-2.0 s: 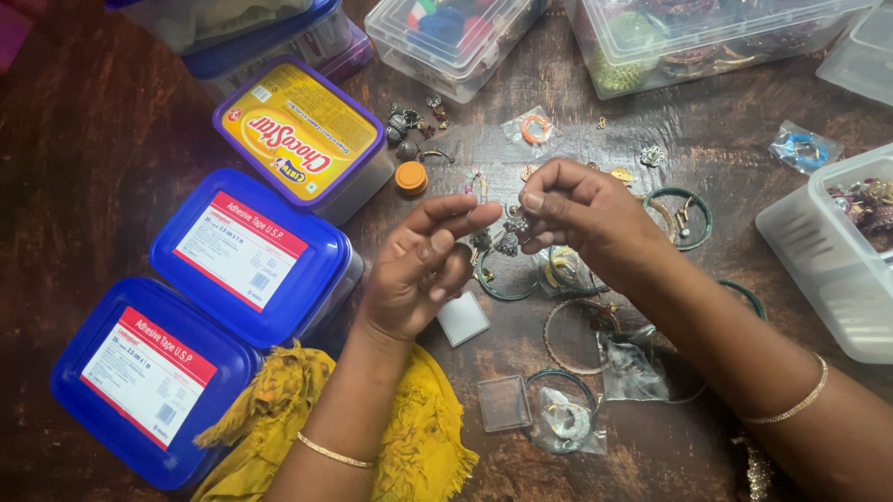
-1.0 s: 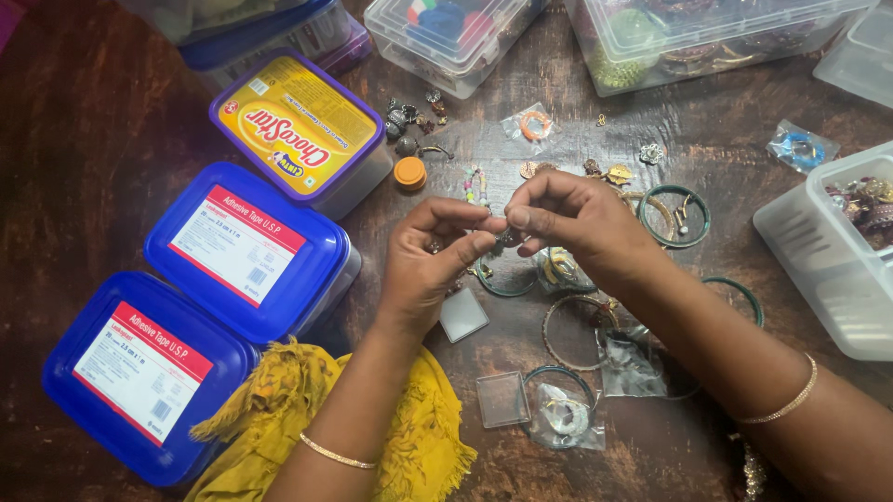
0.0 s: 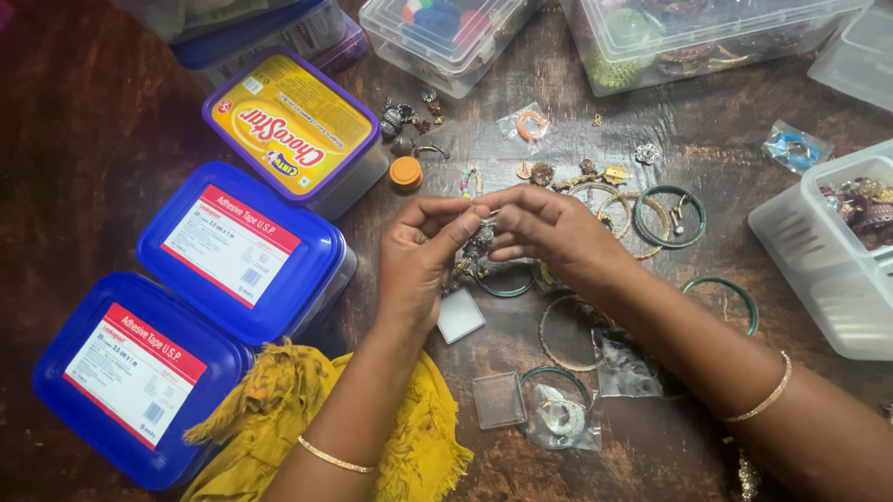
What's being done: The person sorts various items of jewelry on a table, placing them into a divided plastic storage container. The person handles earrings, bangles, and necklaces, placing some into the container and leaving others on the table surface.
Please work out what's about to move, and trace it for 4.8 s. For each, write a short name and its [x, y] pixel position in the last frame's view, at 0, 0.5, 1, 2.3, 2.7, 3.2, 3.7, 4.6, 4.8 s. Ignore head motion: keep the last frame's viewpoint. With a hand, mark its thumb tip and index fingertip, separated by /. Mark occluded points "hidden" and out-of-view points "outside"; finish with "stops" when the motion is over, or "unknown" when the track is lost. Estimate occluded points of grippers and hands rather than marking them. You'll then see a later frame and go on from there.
silver jhumka earring: [483, 237] [504, 245] [465, 152] [400, 135] stops
metal finger ring: hidden hidden hidden [453, 226] [456, 229] [458, 232] [531, 200] [511, 187] [509, 200]
small gold earring: [614, 174] [614, 174] [614, 174] [614, 174] [618, 173] [724, 174] outside hidden hidden
dark bronze earring: [587, 166] [587, 166] [587, 166] [587, 166] [587, 166] [587, 166] [587, 166] [591, 139] [597, 136]
left hand: [469, 221]/[462, 206] [467, 224]/[473, 209] [417, 224]/[401, 174] [439, 214]/[438, 188] [443, 217]/[445, 192] [443, 219]/[448, 195] [521, 180]/[527, 156] [504, 168]/[512, 137] [501, 162]/[511, 137]
right hand: [503, 209]/[480, 212] [499, 223]/[489, 214] [468, 135]/[469, 131] [652, 166]/[648, 150] [625, 168]/[628, 160] [687, 173]/[695, 160] outside [597, 132]/[586, 122] [606, 130]/[601, 113]

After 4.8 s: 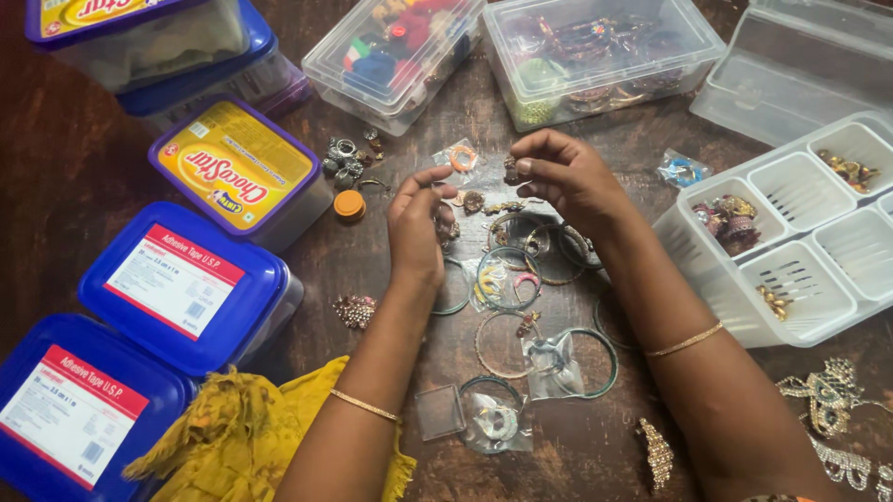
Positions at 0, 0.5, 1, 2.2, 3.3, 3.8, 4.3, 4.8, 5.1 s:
dark bronze earring: [515, 170] [391, 149] hidden hidden hidden hidden hidden hidden hidden
copper jhumka earrings: [467, 201] [467, 201] [467, 201] [341, 181] [368, 185] [402, 206] [383, 183] [367, 178] [367, 178]
teal green bangle: [446, 286] [446, 286] [446, 286] [446, 286] [490, 311] stops
left hand: [438, 195]/[445, 173] [346, 182]/[352, 178] [411, 192]/[413, 184] [329, 168]/[328, 159] [360, 172]/[357, 166] [396, 191]/[396, 185] [354, 162]/[360, 154] [327, 169]/[335, 160] [373, 165]/[382, 159]
right hand: [523, 165]/[518, 151] [397, 147]/[392, 135] [490, 170]/[488, 157] [525, 162]/[518, 157] [464, 274]/[463, 269] [419, 207]/[413, 181] [387, 171]/[393, 161] [393, 171]/[389, 156] [555, 147]/[551, 142]

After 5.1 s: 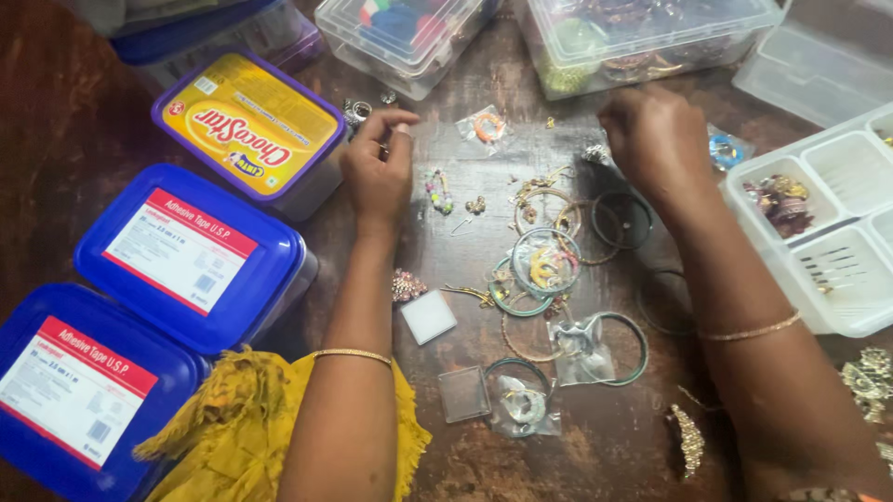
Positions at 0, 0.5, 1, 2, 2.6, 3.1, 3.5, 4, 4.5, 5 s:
silver flower ring: [597, 153] [584, 126] [445, 116] hidden hidden hidden hidden hidden hidden hidden
orange earrings in clear packet: [487, 127] [487, 127] [491, 124] [498, 117] [567, 191] [505, 162] [510, 166] [517, 168] [506, 164] [560, 217]
yellow earrings in clear packet: [543, 265] [543, 265] [543, 265] [543, 265] [543, 265] [543, 265] [543, 265] [559, 309] [586, 249] [580, 220]
left hand: [403, 129]/[413, 122] [447, 141]/[460, 136] [374, 136]/[366, 106] [464, 172]/[442, 181] [550, 196]/[543, 195] [502, 163]/[489, 170] [497, 165]/[485, 173] [501, 169]/[490, 174] [495, 165]/[485, 173] [548, 199]/[557, 202]
right hand: [602, 116]/[599, 111] [597, 121]/[589, 119] [448, 107]/[450, 111] [509, 134]/[514, 124] [581, 207]/[574, 204] [560, 271]/[569, 253] [548, 281]/[554, 268] [553, 287]/[546, 271] [584, 234]/[588, 226] [583, 204]/[580, 203]

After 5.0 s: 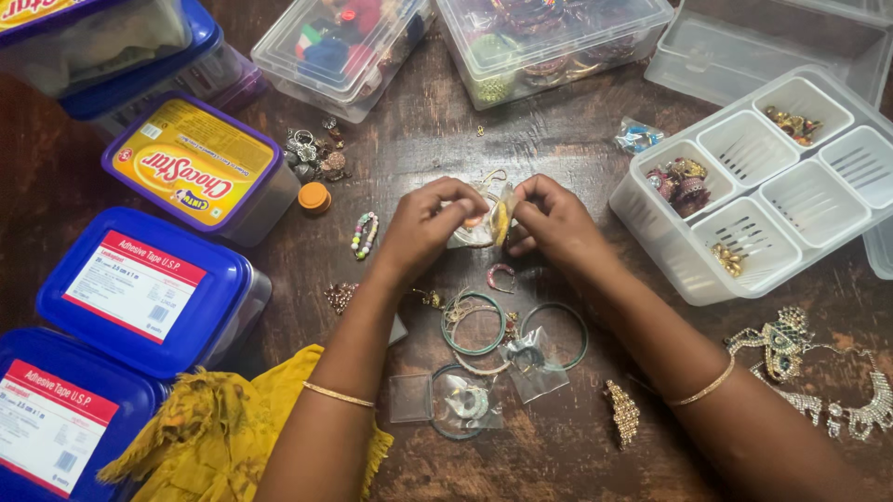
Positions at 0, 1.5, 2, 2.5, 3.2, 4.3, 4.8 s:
orange earrings in clear packet: [473, 220] [530, 178] outside hidden hidden hidden hidden
yellow earrings in clear packet: [500, 222] [561, 199] outside hidden hidden hidden hidden
pink hoop earring: [501, 278] [501, 278] hidden hidden hidden [520, 266] [522, 277]
left hand: [470, 205]/[481, 207] [519, 179]/[528, 173] [745, 98]/[725, 111] [571, 138]/[569, 113] [406, 260]/[408, 244] [418, 258]/[413, 236] [417, 277]/[418, 261]
right hand: [510, 207]/[509, 206] [573, 199]/[580, 187] outside [823, 131]/[838, 126] [508, 274]/[515, 260] [524, 250]/[522, 239] [530, 261]/[526, 253]

